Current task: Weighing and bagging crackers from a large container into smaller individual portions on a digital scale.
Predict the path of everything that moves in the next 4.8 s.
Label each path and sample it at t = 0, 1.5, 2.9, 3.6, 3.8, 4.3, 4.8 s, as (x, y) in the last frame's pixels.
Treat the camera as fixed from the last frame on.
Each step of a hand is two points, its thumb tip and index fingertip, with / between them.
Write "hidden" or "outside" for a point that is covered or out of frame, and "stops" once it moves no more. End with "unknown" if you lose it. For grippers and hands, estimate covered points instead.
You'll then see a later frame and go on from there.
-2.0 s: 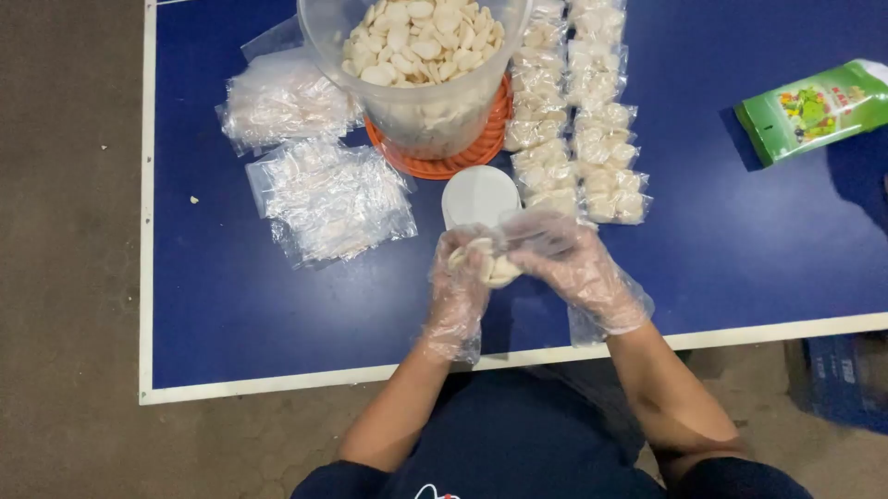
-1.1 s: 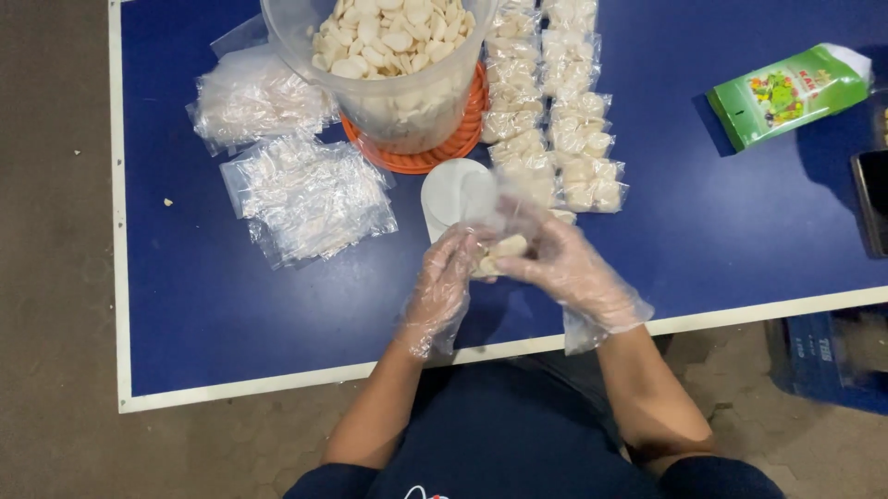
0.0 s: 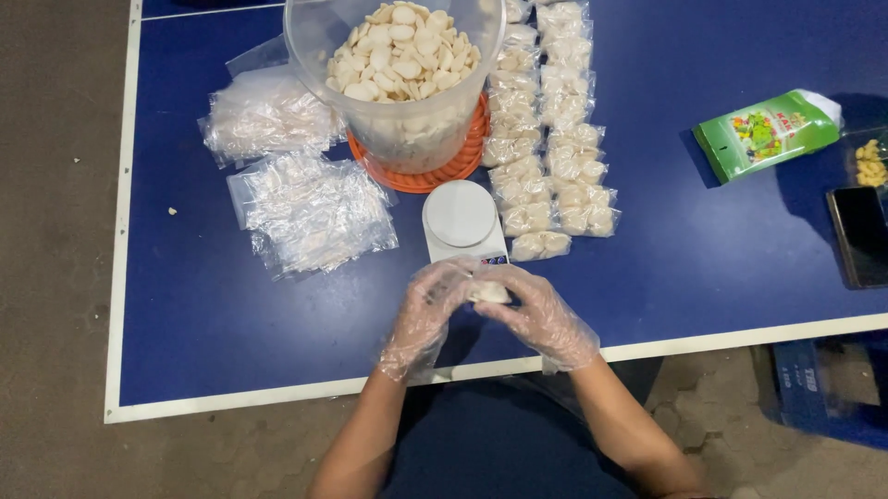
small clear bag of crackers: (484, 290) (459, 222) (459, 222) (469, 226) (448, 228) (432, 246) (449, 259)
left hand: (485, 283)/(475, 266) (376, 243)/(380, 247) (387, 242)/(396, 271) (477, 240)/(462, 196) (456, 247)/(441, 202) (442, 249)/(430, 204) (461, 249)/(451, 240)
right hand: (470, 309)/(471, 279) (455, 315)/(482, 335) (465, 308)/(495, 332) (462, 306)/(493, 328) (459, 307)/(491, 327) (466, 294)/(468, 290) (465, 271)/(488, 218)

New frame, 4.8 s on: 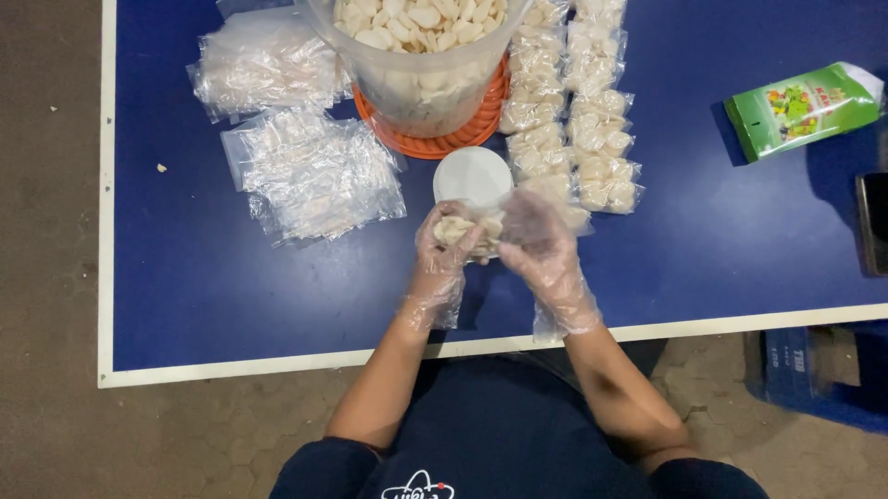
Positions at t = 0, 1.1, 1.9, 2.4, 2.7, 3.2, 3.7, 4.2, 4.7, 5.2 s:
small clear bag of crackers: (468, 233) (427, 264) (413, 262) (418, 263) (411, 260) (400, 252) (397, 249) (464, 260) (478, 270) (472, 275)
left hand: (481, 222)/(469, 213) (446, 256)/(442, 250) (426, 245)/(425, 241) (434, 252)/(433, 245) (416, 244)/(416, 237) (398, 234)/(397, 230) (396, 229)/(394, 223) (452, 241)/(454, 227) (495, 280)/(482, 249) (492, 282)/(485, 256)
right hand: (486, 247)/(513, 191) (442, 287)/(443, 261) (448, 286)/(450, 267) (457, 291)/(459, 277) (482, 287)/(494, 273) outside (529, 157)/(534, 74) (467, 262)/(466, 250) (486, 267)/(501, 256) (493, 271)/(504, 266)

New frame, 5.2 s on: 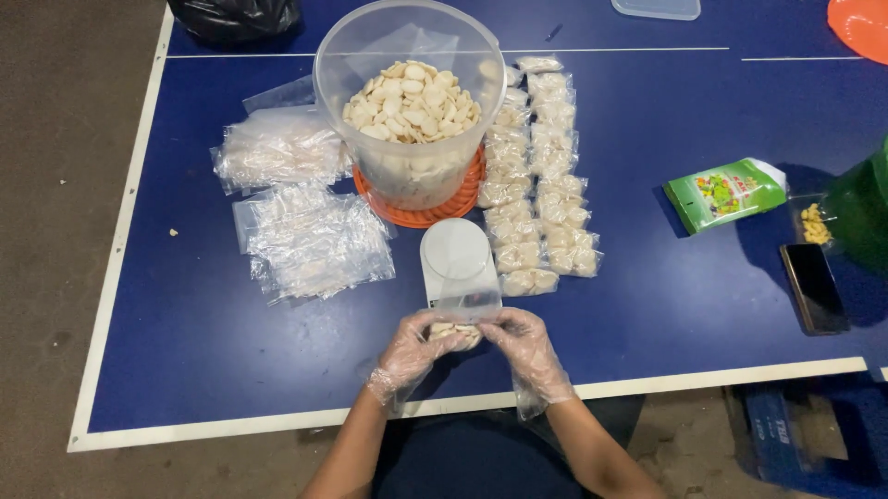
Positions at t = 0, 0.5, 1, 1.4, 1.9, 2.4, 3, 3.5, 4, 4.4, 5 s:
small clear bag of crackers: (455, 331) (462, 340) (468, 350) (470, 334) (469, 337) (463, 331) (472, 328) (469, 304) (450, 246) stops
left hand: (473, 337)/(467, 314) (471, 321)/(480, 320) (467, 332)/(468, 322) (473, 351)/(462, 305) (474, 352)/(467, 310) (462, 329)/(458, 312) (480, 344)/(482, 308) (473, 321)/(467, 289) (457, 256)/(448, 233) (390, 251)/(392, 252) (365, 265)/(377, 285)
right hand: (474, 327)/(484, 323) (474, 338)/(480, 293) (469, 332)/(460, 320) (479, 322)/(472, 308) (468, 332)/(463, 314) (463, 343)/(450, 321) (484, 314)/(476, 299) (484, 315)/(486, 298) (469, 327)/(467, 332) (466, 332)/(478, 355) (473, 333)/(494, 362)

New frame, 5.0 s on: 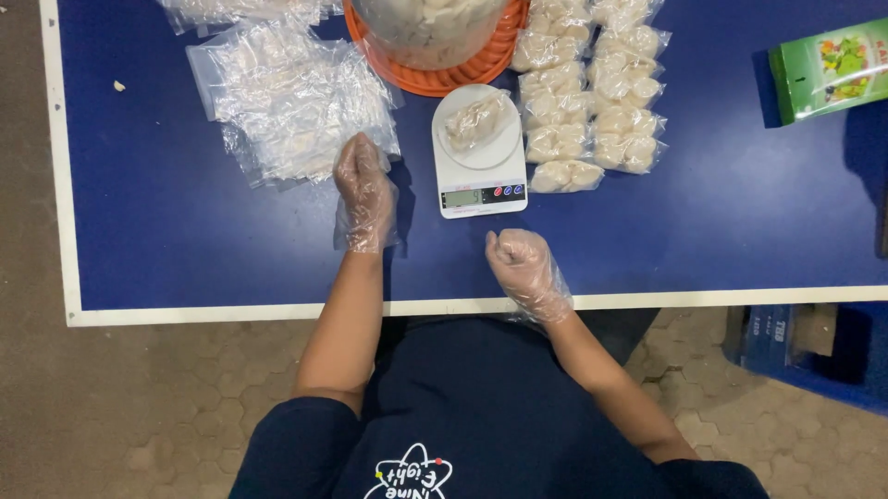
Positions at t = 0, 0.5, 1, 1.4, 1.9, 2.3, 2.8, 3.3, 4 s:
small clear bag of crackers: (475, 121) (475, 121) (475, 121) (479, 113) (486, 157) (488, 176) (488, 183) (481, 197) (487, 210)
left hand: (364, 140)/(379, 166) (360, 140)/(374, 171) (394, 138)/(399, 174) (486, 140)/(479, 84) (523, 171)/(507, 119) (527, 190)/(504, 157) (538, 197)/(521, 157) (527, 204)/(519, 176) (525, 195)/(513, 193)
right hand: (491, 232)/(512, 267) (493, 233)/(513, 267) (491, 234)/(514, 265) (494, 229)/(516, 259) (539, 200)/(552, 156) (543, 167)/(569, 160) (530, 164)/(538, 155) (548, 171)/(538, 180) (562, 174)/(535, 166)

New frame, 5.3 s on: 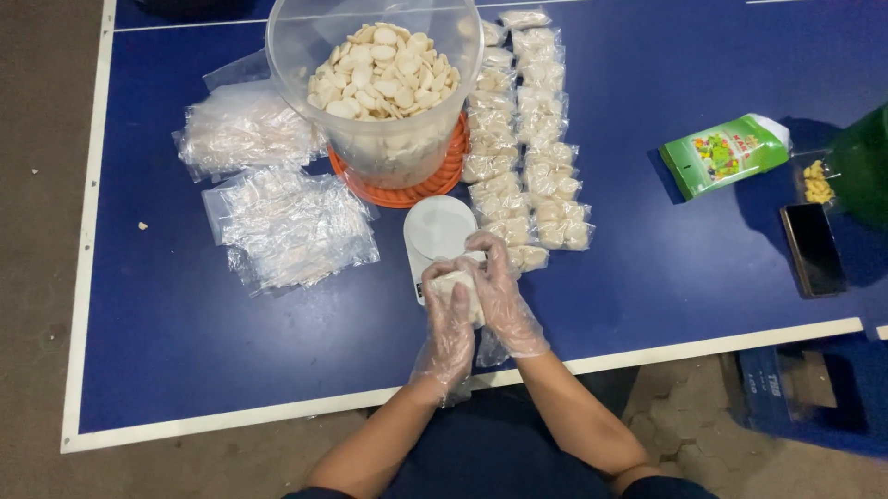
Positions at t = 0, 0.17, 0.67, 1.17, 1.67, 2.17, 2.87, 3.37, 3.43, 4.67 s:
small clear bag of crackers: (457, 291) (456, 298) (496, 303) (536, 307) (578, 262) (569, 261) stops
empty clear plastic bag: hidden hidden hidden hidden hidden hidden hidden (317, 238) (318, 238) (404, 318)
left hand: (466, 277)/(463, 259) (467, 287)/(476, 270) (517, 299)/(511, 266) (525, 295)/(531, 271) (369, 258)/(372, 238) (340, 257)/(307, 244) (333, 259)/(325, 256) (310, 257)/(316, 249) (310, 260)/(317, 251) (461, 256)/(443, 235)
right hand: (464, 258)/(470, 249) (466, 263)/(472, 241) (517, 256)/(507, 257) (515, 319)/(521, 293) (591, 258)/(595, 248) (576, 260)/(599, 236) (569, 274)/(588, 251) (521, 333)/(517, 315) (518, 338)/(513, 317) (457, 243)/(461, 229)

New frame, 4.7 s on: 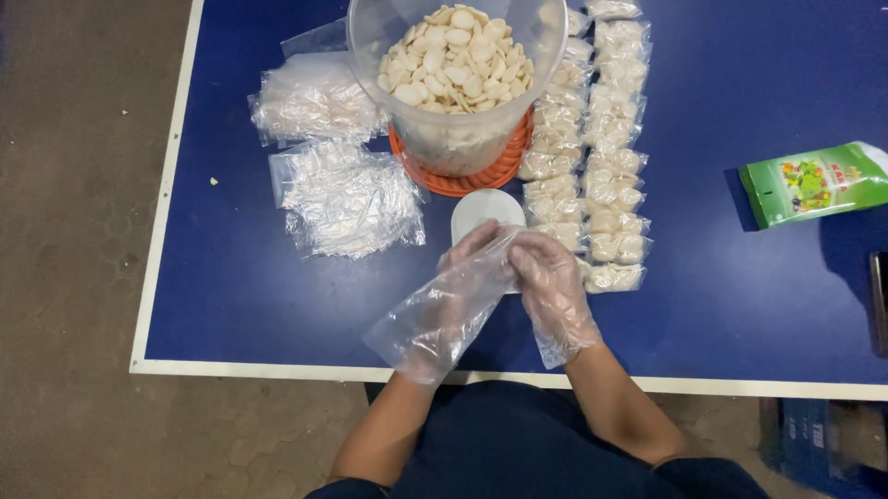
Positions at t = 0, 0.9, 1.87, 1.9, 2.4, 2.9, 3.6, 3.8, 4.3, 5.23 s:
empty clear plastic bag: (441, 308) (443, 345) (472, 372) (473, 371) (478, 263) (471, 267) (424, 249) (410, 251) (417, 248) (411, 236)
left hand: (506, 256)/(491, 232) (480, 304)/(476, 285) (477, 281)/(504, 289) (475, 273)/(507, 288) (504, 298)/(480, 216) (475, 294)/(473, 222) (442, 254)/(413, 225) (427, 247)/(385, 232) (432, 248)/(394, 233) (426, 241)/(387, 231)
right hand: (505, 243)/(510, 229) (508, 266)/(497, 272) (500, 329)/(473, 328) (499, 330)/(475, 328) (492, 256)/(480, 248) (503, 272)/(475, 271) (510, 121)/(499, 119) (503, 53)/(489, 41) (468, 90)/(465, 70) (464, 67)/(461, 63)

